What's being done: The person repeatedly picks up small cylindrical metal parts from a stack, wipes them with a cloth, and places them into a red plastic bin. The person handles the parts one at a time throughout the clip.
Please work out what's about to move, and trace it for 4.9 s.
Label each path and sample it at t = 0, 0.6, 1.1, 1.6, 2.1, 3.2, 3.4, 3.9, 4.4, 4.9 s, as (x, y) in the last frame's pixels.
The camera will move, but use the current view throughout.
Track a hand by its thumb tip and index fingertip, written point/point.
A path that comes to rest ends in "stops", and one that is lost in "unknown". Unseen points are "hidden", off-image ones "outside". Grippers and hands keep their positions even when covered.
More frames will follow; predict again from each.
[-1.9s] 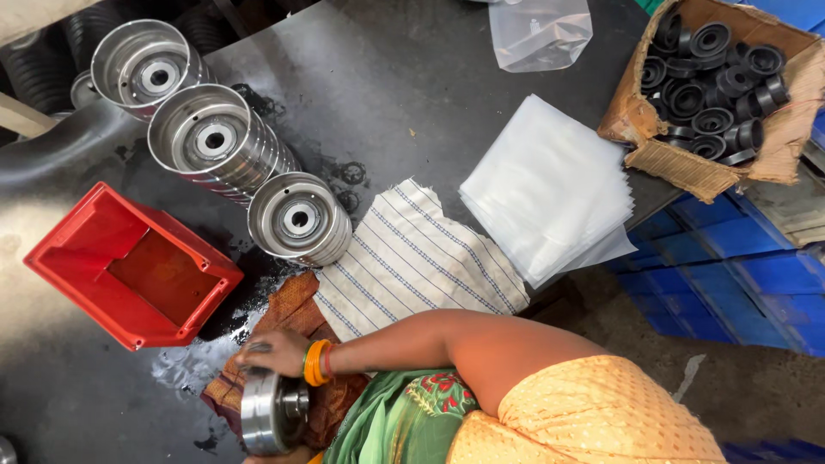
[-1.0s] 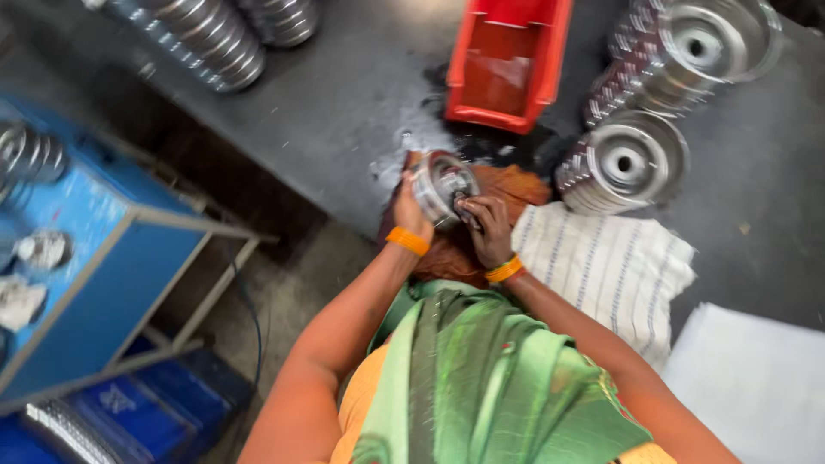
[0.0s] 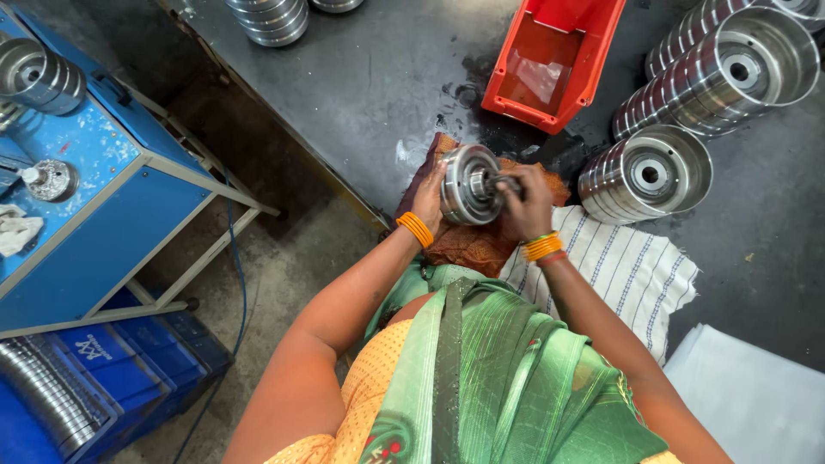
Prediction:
round steel drum part: (470, 184) (490, 170) (493, 168) (567, 134) (684, 128) (714, 151) stops
round steel drum part: hidden hidden hidden hidden hidden hidden hidden (463, 134) (516, 180) (495, 186)
small grey wiping rag: (511, 186) (553, 213) (493, 186) (524, 209) (519, 204) (556, 208) (580, 202) (568, 152) (544, 139) (509, 161)
left hand: (444, 164)/(455, 161) (497, 213)/(499, 194) (480, 212)/(485, 209) (553, 192)/(560, 162) (630, 162)/(657, 145) unknown
right hand: (504, 184)/(509, 173) (549, 190)/(545, 184) (502, 194)/(485, 180) (531, 194)/(535, 185) (525, 188)/(528, 180) (577, 196)/(568, 184) (599, 196)/(587, 185) (587, 136)/(583, 121) (535, 137)/(531, 136) (502, 157)/(505, 145)

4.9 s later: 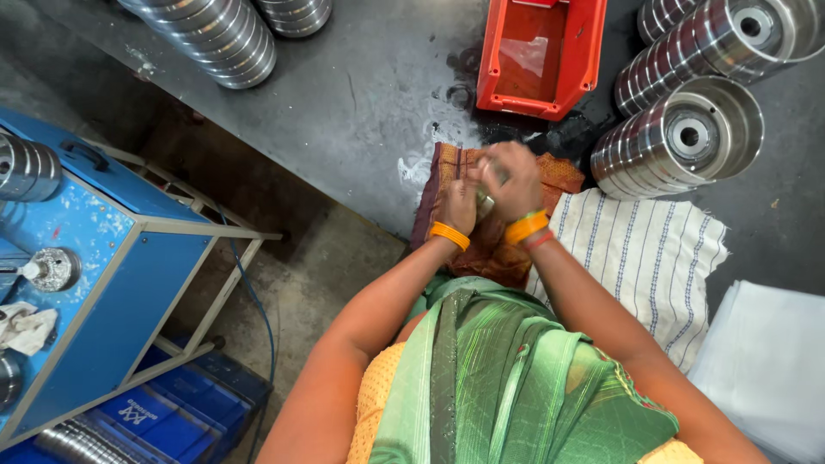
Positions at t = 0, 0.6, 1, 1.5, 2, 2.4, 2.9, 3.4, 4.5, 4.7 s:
round steel drum part: (486, 193) (488, 170) (496, 175) (489, 170) (486, 141) (494, 143) (501, 149) (495, 151) (520, 130) (600, 95)
small grey wiping rag: (496, 168) (502, 145) (506, 129) (511, 175) (542, 150) (492, 151) (479, 145) hidden (540, 215) (525, 208)
left hand: (478, 174)/(482, 192) (451, 152)/(461, 150) (471, 152)/(472, 143) (467, 150)/(471, 145) (483, 179)/(494, 168) (479, 188)/(468, 161) (477, 192)/(470, 171) (478, 193)/(470, 170) (521, 172)/(515, 144) (573, 156)/(594, 136)
right hand: (488, 165)/(489, 152) (499, 201)/(498, 190) (512, 122)/(514, 122) (494, 184)/(506, 167) (546, 149)/(543, 140) (491, 159)/(490, 148) (475, 145)/(481, 134) (511, 136)/(512, 127) (543, 196)/(539, 194) (516, 209)/(523, 199)

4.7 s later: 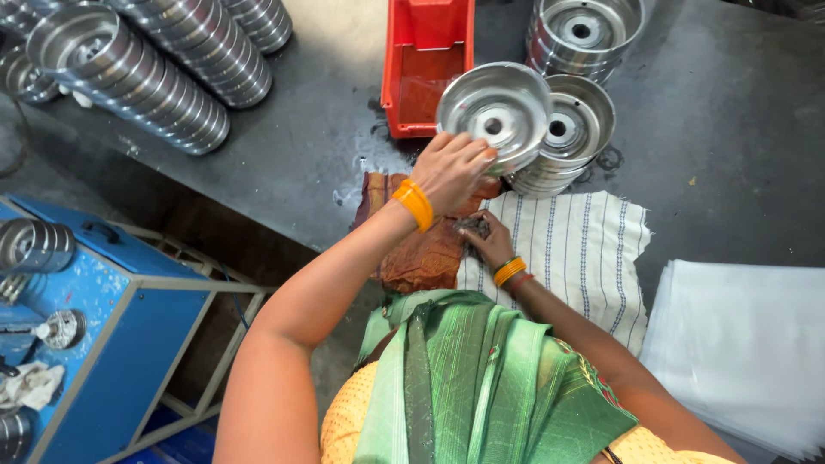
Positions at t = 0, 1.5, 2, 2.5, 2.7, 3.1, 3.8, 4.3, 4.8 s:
round steel drum part: (494, 119) (603, 121) stops
round steel drum part: (77, 43) hidden hidden (161, 46) (315, 119) (427, 186) (429, 207) (414, 194) (435, 190)
small grey wiping rag: (473, 228) (607, 199) (447, 131) (426, 99) (430, 109) (448, 122) (430, 184) (450, 191) (446, 154)
left hand: (480, 174)/(491, 153) (463, 103)/(470, 82) (247, 61)/(232, 59) (177, 37)/(149, 36) (316, 118)/(308, 103) (392, 150)/(414, 181) (402, 195)/(414, 202) (365, 183)/(380, 179) (401, 182)/(412, 178)
right hand: (464, 231)/(470, 221) (639, 180)/(642, 168) (439, 128)/(441, 120) (424, 101)/(424, 94) (428, 115)/(422, 105) (439, 121)/(437, 110) (421, 193)/(424, 180) (448, 188)/(445, 186) (437, 143)/(439, 138)

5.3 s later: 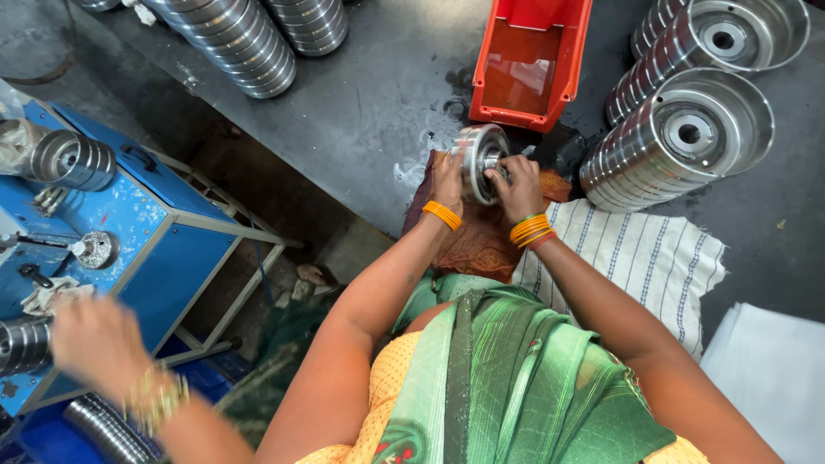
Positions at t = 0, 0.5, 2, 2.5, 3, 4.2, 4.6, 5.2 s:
round steel drum part: (482, 164) (491, 167) (725, 99) (717, 115) stops
round steel drum part: hidden hidden hidden hidden hidden (477, 201) (461, 194) (479, 187)
small grey wiping rag: (499, 173) (521, 168) hidden (515, 228) (519, 207) hidden (506, 183) (508, 158)
left hand: (461, 150)/(467, 145) (491, 205)/(494, 196) (678, 167)/(708, 140) unknown
right hand: (493, 172)/(502, 165) (521, 155)/(521, 149) (517, 199)/(523, 185) (504, 225)/(508, 210) (516, 197)/(516, 190) (481, 176)/(480, 172) (499, 179)/(497, 170) (503, 144)/(501, 142)

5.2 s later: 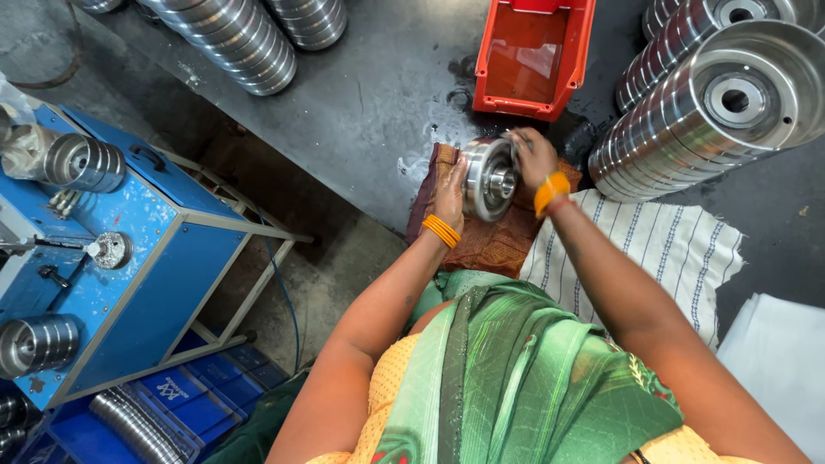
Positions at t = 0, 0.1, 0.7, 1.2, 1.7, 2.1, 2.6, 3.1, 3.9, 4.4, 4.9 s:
round steel drum part: (490, 179) (487, 177) (478, 164) (490, 169) (491, 168) (492, 167) (494, 167) (500, 163) (691, 227) hidden hidden
small grey wiping rag: (518, 148) (529, 160) (517, 194) (489, 168) (480, 167) (504, 156) (487, 151) (478, 184) (677, 204) hidden hidden
left hand: (462, 158)/(469, 150) (457, 157)/(465, 151) (476, 159)/(478, 151) (483, 216)/(465, 185) (480, 212)/(463, 188) (481, 211)/(464, 187) (484, 211)/(468, 190) (485, 204)/(460, 164) (454, 176)/(451, 162) unknown
right hand: (513, 134)/(511, 132) (521, 147)/(523, 143) (524, 174)/(519, 175) (492, 175)/(491, 162) (484, 169)/(481, 159) (515, 170)/(495, 173) (489, 156)/(500, 145) (490, 206)/(483, 189) (673, 245)/(695, 217) (727, 154)/(739, 137) (765, 160)/(781, 136)

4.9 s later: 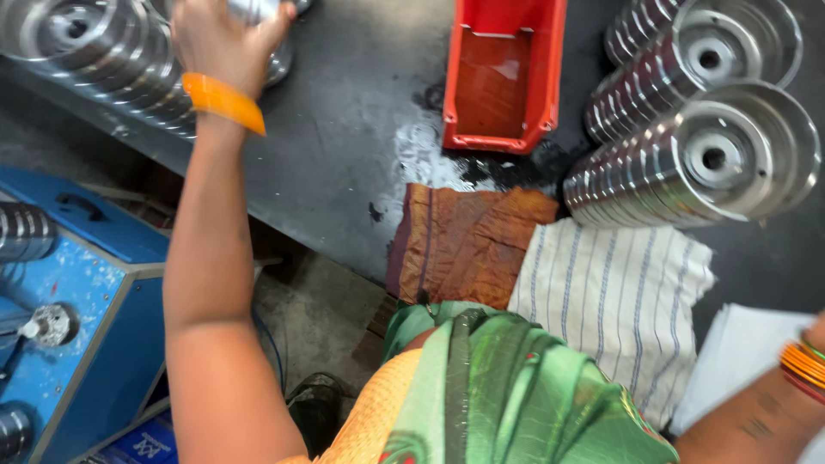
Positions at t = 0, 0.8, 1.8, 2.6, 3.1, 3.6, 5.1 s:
round steel drum part: (251, 13) (471, 256) (456, 230) (450, 235) (466, 221) (469, 224) (468, 231)
small grey wiping rag: hidden (481, 226) hidden (475, 241) (539, 236) (466, 238) (467, 200)
left hand: (292, 7)/(243, 2) (424, 253)/(440, 246) (422, 209)/(437, 205) (451, 227)/(444, 215) (485, 264)/(478, 252) (474, 273)/(447, 234) (474, 271)/(434, 213)
right hand: (748, 240)/(762, 216) (489, 200)/(474, 206) (459, 243)/(447, 232) (473, 252)/(473, 232) (540, 226)/(532, 217) (471, 245)/(462, 234) (469, 201)/(467, 195)

